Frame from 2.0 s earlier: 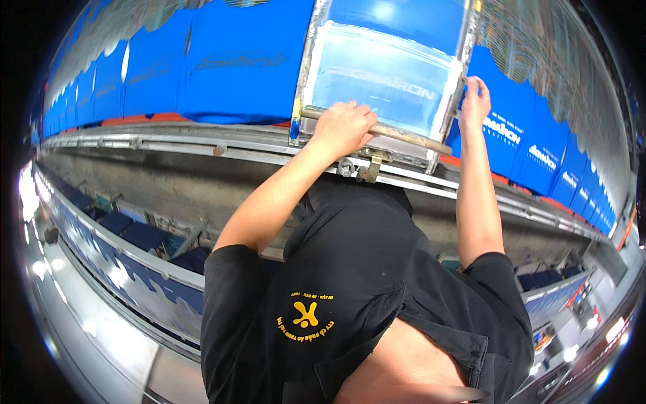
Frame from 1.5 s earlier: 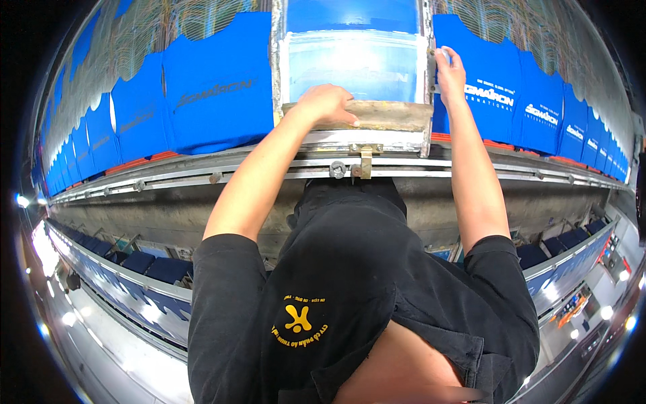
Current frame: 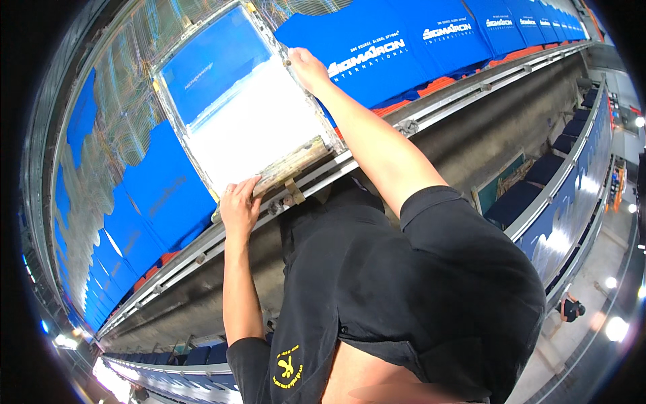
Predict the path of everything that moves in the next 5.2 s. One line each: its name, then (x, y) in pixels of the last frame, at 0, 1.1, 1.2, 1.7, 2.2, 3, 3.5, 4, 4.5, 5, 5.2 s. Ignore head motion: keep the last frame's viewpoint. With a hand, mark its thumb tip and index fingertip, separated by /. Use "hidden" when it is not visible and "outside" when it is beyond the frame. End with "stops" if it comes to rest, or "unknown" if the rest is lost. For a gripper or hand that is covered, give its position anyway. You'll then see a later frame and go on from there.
metal-framed blue printing screen: (240, 101) (237, 100) (237, 100) (237, 100) (237, 100) (237, 100) (237, 100) (237, 100) (242, 97) (202, 121) (180, 151)
wooden squeegee: (278, 175) (226, 99) (225, 106) (268, 162) (264, 175) (243, 121) (231, 108) (252, 131) (266, 159) (220, 196) (185, 217)
left hand: (255, 199)/(256, 176) (209, 123)/(195, 125) (212, 125)/(196, 128) (244, 196)/(233, 177) (244, 203)/(230, 191) (229, 145)/(210, 144) (218, 133)/(198, 136) (240, 155)/(222, 157) (262, 173)/(253, 161) (218, 210)/(212, 198) (188, 220)/(178, 219)
right hand: (289, 52)/(293, 52) (248, 99)/(254, 81) (251, 99)/(257, 85) (300, 148)/(296, 142) (305, 156)/(302, 151) (273, 105)/(282, 94) (258, 97)/(271, 80) (287, 119)/(287, 106) (304, 55)/(313, 48) (240, 81)/(245, 71) (205, 118)/(212, 109)

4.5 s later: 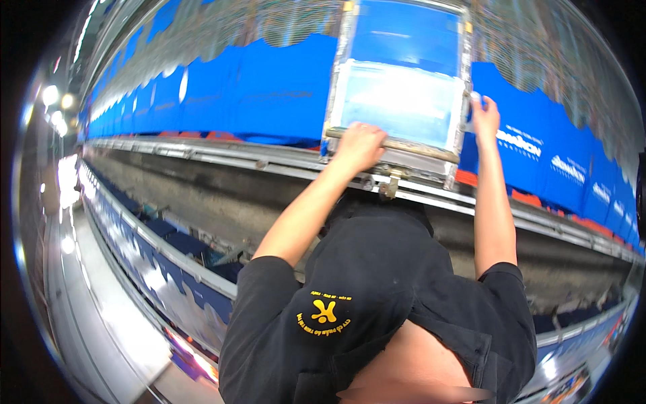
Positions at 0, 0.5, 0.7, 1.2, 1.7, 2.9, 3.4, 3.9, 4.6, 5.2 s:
metal-framed blue printing screen: (400, 81) (356, 69) (315, 72) (300, 76) (292, 71) (293, 75) (275, 74) stops
wooden squeegee: (394, 144) (333, 137) (285, 125) (273, 127) (272, 74) (272, 71) (273, 69) (277, 103) (262, 133) (276, 76)
left hand: (381, 151)/(383, 137) (321, 145)/(324, 131) (285, 129)/(277, 120) (272, 133)/(268, 123) (268, 80)/(267, 72) (267, 78)/(272, 68) (260, 82)/(252, 79) (262, 117)/(252, 112) (239, 142)/(237, 129) (258, 85)/(248, 80)
right hand: (474, 98)/(481, 98) (423, 73)/(429, 69) (372, 72)/(380, 70) (345, 71)/(356, 69) (345, 69)/(352, 70) (352, 68)/(354, 71) (298, 72)/(304, 55) (302, 109)/(303, 99) (292, 145)/(290, 133) (301, 80)/(310, 75)

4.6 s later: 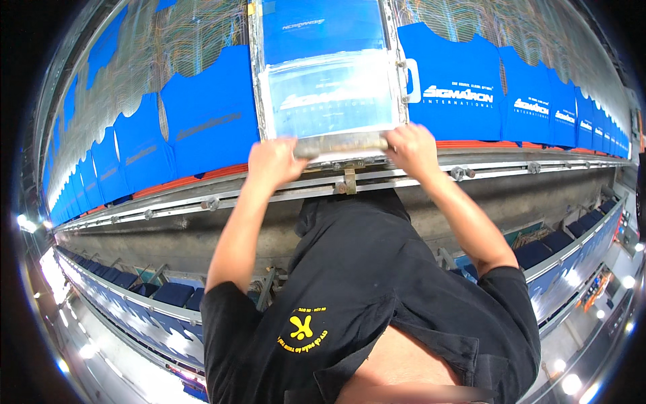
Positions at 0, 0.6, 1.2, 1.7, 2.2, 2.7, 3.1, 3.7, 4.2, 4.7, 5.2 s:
metal-framed blue printing screen: (326, 71) (326, 71) (326, 71) (326, 71) (326, 71) (309, 69) (214, 97) stops
wooden squeegee: (341, 144) (331, 72) (332, 87) (329, 63) (339, 141) (315, 150) (220, 161) (207, 140) (207, 122) (204, 156) (204, 97)
left hand: (308, 163)/(294, 147) (310, 85)/(285, 82) (308, 104)/(280, 102) (308, 76)/(283, 73) (307, 158)/(293, 141) (300, 163)/(303, 147) (220, 171)/(211, 160) (202, 154)/(203, 135) (199, 136)/(201, 123) (195, 168)/(197, 154) (189, 110)/(191, 97)
right hand: (387, 151)/(387, 138) (366, 74)/(378, 68) (365, 93)/(385, 87) (360, 68)/(378, 60) (377, 121)/(388, 112) (390, 49)/(397, 43) (282, 74)/(287, 68) (272, 80)/(281, 75) (271, 79)/(280, 75) (270, 76)/(278, 71) (271, 81)/(282, 77)

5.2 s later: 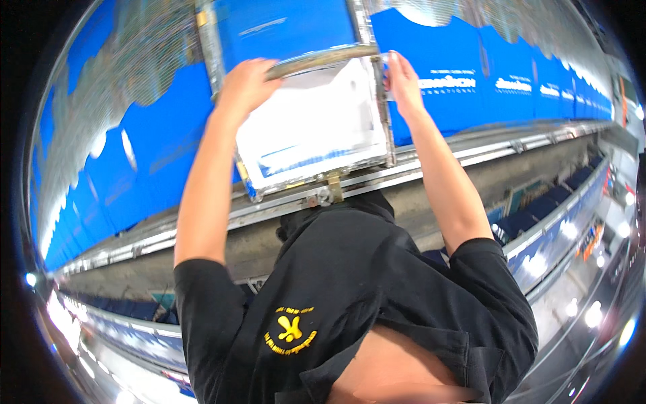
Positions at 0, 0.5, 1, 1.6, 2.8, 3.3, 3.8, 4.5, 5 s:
wooden squeegee: (301, 65) (292, 71) (312, 157) (302, 108) (297, 59) (320, 160) (323, 139) (298, 77) (312, 142)
left hand: (278, 80)/(274, 65) (261, 96)/(241, 90) (279, 178)/(264, 158) (272, 130)/(251, 125) (270, 80)/(243, 80) (296, 177)/(272, 164) (318, 155)/(287, 142) (287, 92)/(269, 83) (299, 161)/(306, 140)
right hand: (390, 56)/(387, 53) (328, 75)/(344, 62) (360, 148)/(358, 142) (351, 105)/(359, 95) (335, 59)/(354, 49) (365, 153)/(368, 145) (338, 143)/(358, 124) (385, 51)/(379, 57) (388, 48)/(383, 55)

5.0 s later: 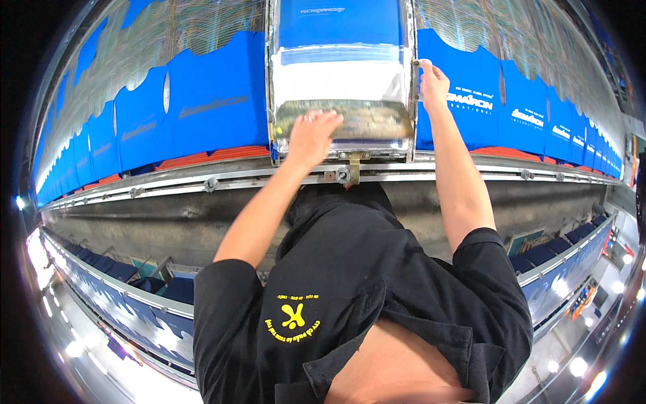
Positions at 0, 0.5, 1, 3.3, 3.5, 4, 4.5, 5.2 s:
metal-framed blue printing screen: (341, 59) (339, 55) (448, 68) (534, 214) (536, 216) (557, 199) (573, 174) (546, 99)
wooden squeegee: (343, 121) (352, 162) (384, 76) (549, 164) (551, 169) (566, 167) (574, 145) (536, 98)
left hand: (327, 137)/(339, 118) (339, 172)/(339, 156) (357, 78)/(361, 82) (553, 157)/(547, 169) (554, 161)/(548, 172) (568, 161)/(562, 170) (573, 139)/(571, 148) (537, 89)/(532, 92)
right hand: (424, 60)/(419, 66) (430, 57)/(424, 64) (542, 109)/(534, 112) (543, 251)/(539, 248) (547, 253)/(541, 249) (567, 236)/(563, 235) (587, 207)/(584, 207) (564, 106)/(562, 105)

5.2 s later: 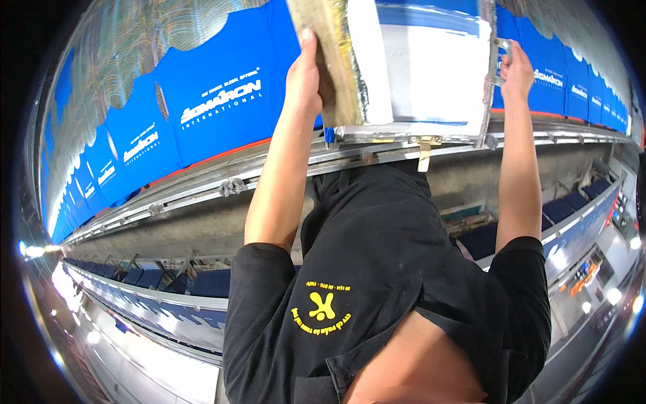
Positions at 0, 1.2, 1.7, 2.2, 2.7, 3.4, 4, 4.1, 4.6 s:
metal-framed blue printing screen: (419, 35) (352, 32) (346, 40) (349, 34) stops
wooden squeegee: (338, 56) (266, 53) (359, 18) (354, 21) (352, 31) (370, 145) (354, 28) (355, 32) (359, 69)
left hand: (310, 34)/(332, 43) (262, 57)/(249, 56) (346, 30)/(328, 22) (336, 28)/(325, 20) (320, 46)/(296, 39) (323, 169)/(320, 140) (318, 45)/(287, 45) (319, 45)/(291, 44) (321, 89)/(301, 79)
right hand: (514, 46)/(510, 44) (423, 24)/(425, 23) (441, 26)/(431, 32) (448, 29)/(438, 42) (396, 37)/(405, 26) (421, 151)/(416, 132) (399, 32)/(409, 24) (395, 34)/(409, 26) (406, 73)/(413, 64)

